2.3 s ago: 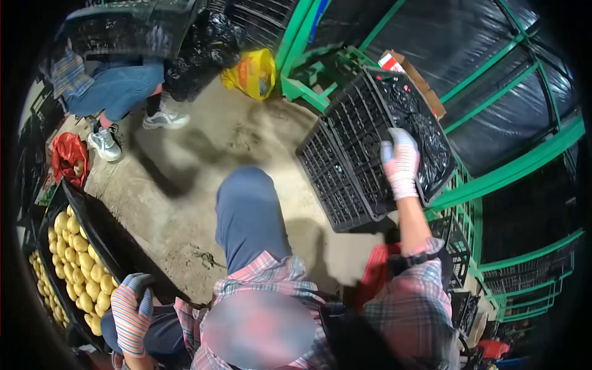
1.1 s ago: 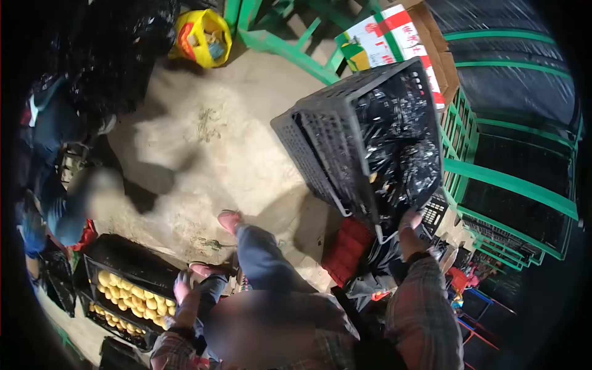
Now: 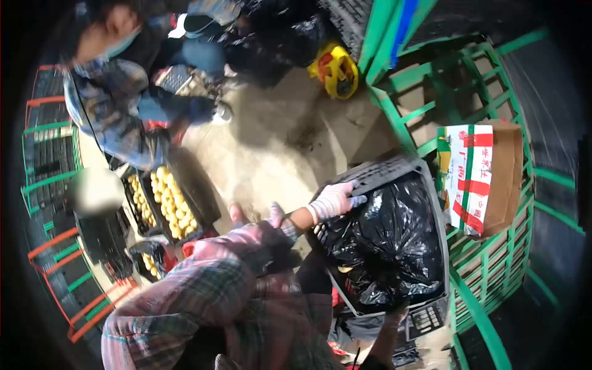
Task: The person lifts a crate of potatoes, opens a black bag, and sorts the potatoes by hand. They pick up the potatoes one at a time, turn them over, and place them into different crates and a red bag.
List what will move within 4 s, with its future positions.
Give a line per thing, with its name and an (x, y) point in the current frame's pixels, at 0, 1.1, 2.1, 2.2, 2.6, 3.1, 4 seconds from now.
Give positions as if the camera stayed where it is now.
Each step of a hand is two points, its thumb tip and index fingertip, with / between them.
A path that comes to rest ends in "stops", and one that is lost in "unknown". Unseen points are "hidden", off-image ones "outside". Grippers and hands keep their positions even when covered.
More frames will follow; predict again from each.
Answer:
dark plastic crate of potatoes: (381, 236) (250, 191) (253, 174) (253, 167) (258, 153) (256, 156) (233, 157)
black plastic liner bag: (387, 240) (230, 174) (229, 171) (224, 176) (222, 180) (217, 180) (203, 189)
left hand: (357, 196)/(359, 187) (194, 177)/(195, 179) (191, 171)/(191, 169) (191, 175)/(185, 169) (193, 194)/(188, 187) (183, 167)/(181, 160) (197, 193)/(200, 187)
right hand: (406, 296)/(401, 289) (266, 172)/(268, 178) (263, 170)/(264, 176) (261, 172)/(262, 175) (264, 170)/(267, 171) (255, 192)/(254, 196) (227, 211)/(231, 210)

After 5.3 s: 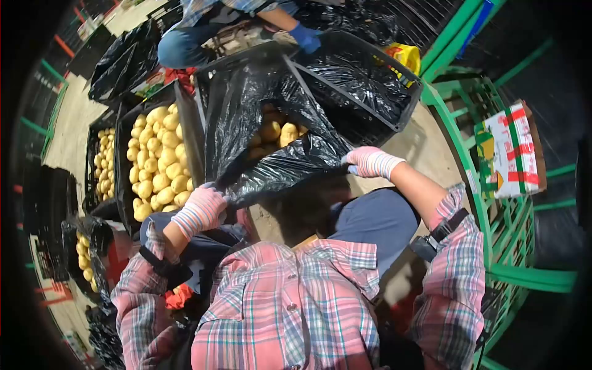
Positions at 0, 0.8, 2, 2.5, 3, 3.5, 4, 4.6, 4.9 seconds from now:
black plastic liner bag: (273, 139) (253, 119) (259, 119) (255, 114) (257, 109) (251, 110) (247, 107) stops
large round blemished potato: hidden hidden (259, 91) (259, 91) (259, 91) (254, 95) (214, 105) (180, 177) (185, 199)
left hand: (220, 216)/(219, 208) (186, 124)/(185, 121) (234, 126)/(232, 113) (211, 97)/(205, 89) (229, 178)/(229, 168) (231, 193)/(232, 184) (197, 155)/(206, 152) (146, 178)/(169, 152) (148, 196)/(174, 171)
right hand: (350, 170)/(343, 164) (338, 102)/(338, 100) (314, 91)/(314, 76) (325, 99)/(328, 83) (306, 110)/(302, 99) (258, 104)/(254, 82) (214, 80)/(206, 101) (226, 108)/(220, 102) (261, 118)/(258, 107)

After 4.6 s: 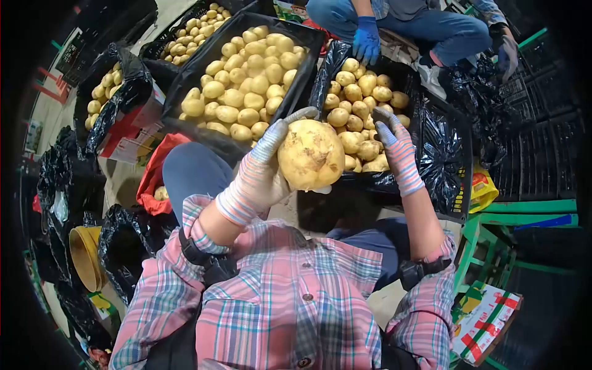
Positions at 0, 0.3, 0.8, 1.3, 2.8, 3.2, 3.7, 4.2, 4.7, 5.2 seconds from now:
large round blemished potato: (312, 154) (299, 180) (248, 179) (130, 173) hidden hidden hidden hidden hidden hidden
yellow potato: hidden hidden hidden (380, 124) (337, 110) (291, 87) (302, 108) (310, 150) (301, 129) (295, 134)
speckled yellow potato: hidden hidden hidden hidden hidden (357, 100) (355, 112) (333, 123) (310, 95) (326, 120)
oval yellow potato: hidden hidden hidden hidden hidden hidden hidden hidden (363, 93) (303, 97)
left hand: (277, 118)/(314, 114) (264, 140)/(306, 138) (209, 138)/(261, 139) (115, 173)/(122, 163) (337, 120)/(337, 83) (277, 63)/(302, 69) (292, 78)/(313, 88) (327, 122)/(337, 132) (295, 87)/(321, 103) (280, 82)/(319, 99)
right hand: (378, 124)/(374, 109) (372, 143)/(376, 131) (363, 155)/(365, 141) (378, 123)/(384, 113) (359, 97)/(352, 92) (407, 98)/(403, 97) (354, 128)/(359, 113) (379, 96)/(380, 95) (368, 100)/(362, 90) (392, 97)/(386, 94)

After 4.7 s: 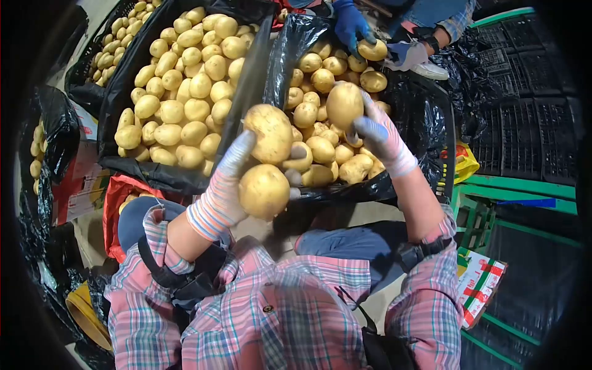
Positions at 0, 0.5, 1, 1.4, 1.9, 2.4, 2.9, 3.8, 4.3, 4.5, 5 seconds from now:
yellow potato: (264, 191) (258, 208) (266, 215) (270, 238) (268, 248) (238, 275) (129, 323) hidden hidden hidden hidden
speckled yellow potato: (268, 133) (300, 180) (303, 192) (319, 222) (312, 219) (287, 249) (139, 292) hidden hidden hidden hidden
oval yellow potato: (345, 105) (257, 143) (271, 158) (284, 177) (269, 190) (231, 212) (91, 286) hidden hidden hidden hidden
tapered yellow potato: hidden hidden (348, 123) (342, 159) (327, 164) (307, 209) (320, 201) (292, 202) (283, 214) (292, 217) (284, 218)
left hand: (242, 127)/(286, 135) (216, 129)/(283, 136) (248, 141)/(294, 148) (255, 156)/(318, 161) (238, 190)/(287, 144) (175, 211)/(277, 173) (125, 329)/(108, 247) (310, 220)/(283, 158) (221, 173)/(261, 158) (270, 271)/(276, 158) (296, 269)/(272, 162)
right hand: (355, 124)/(340, 95) (382, 103)/(371, 95) (342, 128)/(342, 108) (365, 171)/(344, 119) (323, 185)/(332, 129) (377, 198)/(317, 154) (364, 205)/(328, 161) (302, 203)/(296, 171) (314, 260)/(314, 172) (296, 255)/(316, 168) (315, 241)/(300, 173)

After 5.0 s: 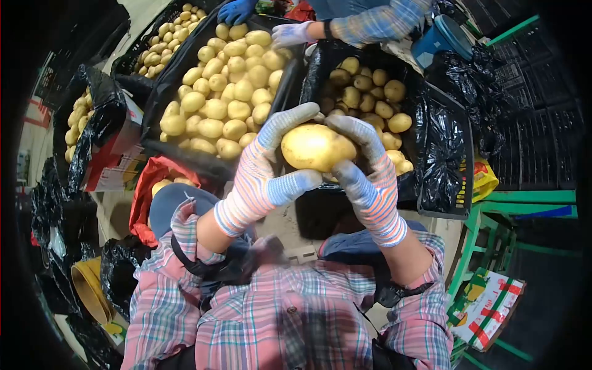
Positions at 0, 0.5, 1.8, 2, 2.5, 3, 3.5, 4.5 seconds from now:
tapered yellow potato: (318, 148) (322, 146) (272, 149) (294, 158) (309, 172) (320, 177) (338, 176) (322, 160)
large oval yellow potato: hidden hidden hidden hidden hidden (371, 122) (365, 141) (352, 152)
left hand: (324, 185)/(312, 111) (302, 156)/(313, 119) (256, 114)/(279, 125) (282, 116)/(297, 136) (313, 137)/(323, 140) (334, 138)/(338, 134) (359, 157)/(359, 123) (349, 179)/(352, 125)
right hand: (340, 160)/(331, 125) (315, 179)/(339, 118) (380, 151)/(389, 135) (384, 141)/(388, 133) (320, 116)/(327, 94) (380, 148)/(383, 104) (416, 126)/(409, 104) (366, 128)/(365, 124)

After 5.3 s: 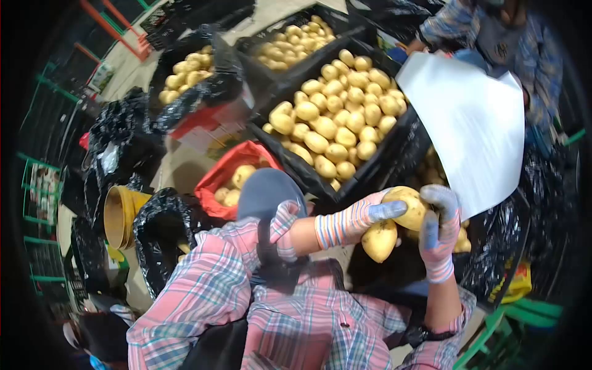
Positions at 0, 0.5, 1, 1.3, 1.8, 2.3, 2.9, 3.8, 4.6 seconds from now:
large oval yellow potato: (405, 207) (189, 61) hidden hidden hidden hidden hidden hidden hidden
large smooth yellow potato: hidden hidden (422, 216) (429, 219) (433, 217) (454, 220) (445, 212) (439, 218) (429, 217)
left hand: (405, 206)/(414, 204) (174, 57)/(204, 51) (427, 194)/(428, 187) (426, 226)/(440, 208) (427, 224)/(439, 208) (451, 192)/(455, 196) (437, 192)/(438, 181) (428, 177)/(439, 190) (428, 188)/(432, 192)
right hand: (429, 208)/(427, 197) (455, 205)/(446, 191) (498, 203)/(503, 191) (503, 211)/(506, 197) (500, 209)/(500, 196) (467, 233)/(470, 196) (439, 215)/(455, 187) (442, 228)/(459, 203) (416, 242)/(439, 227)

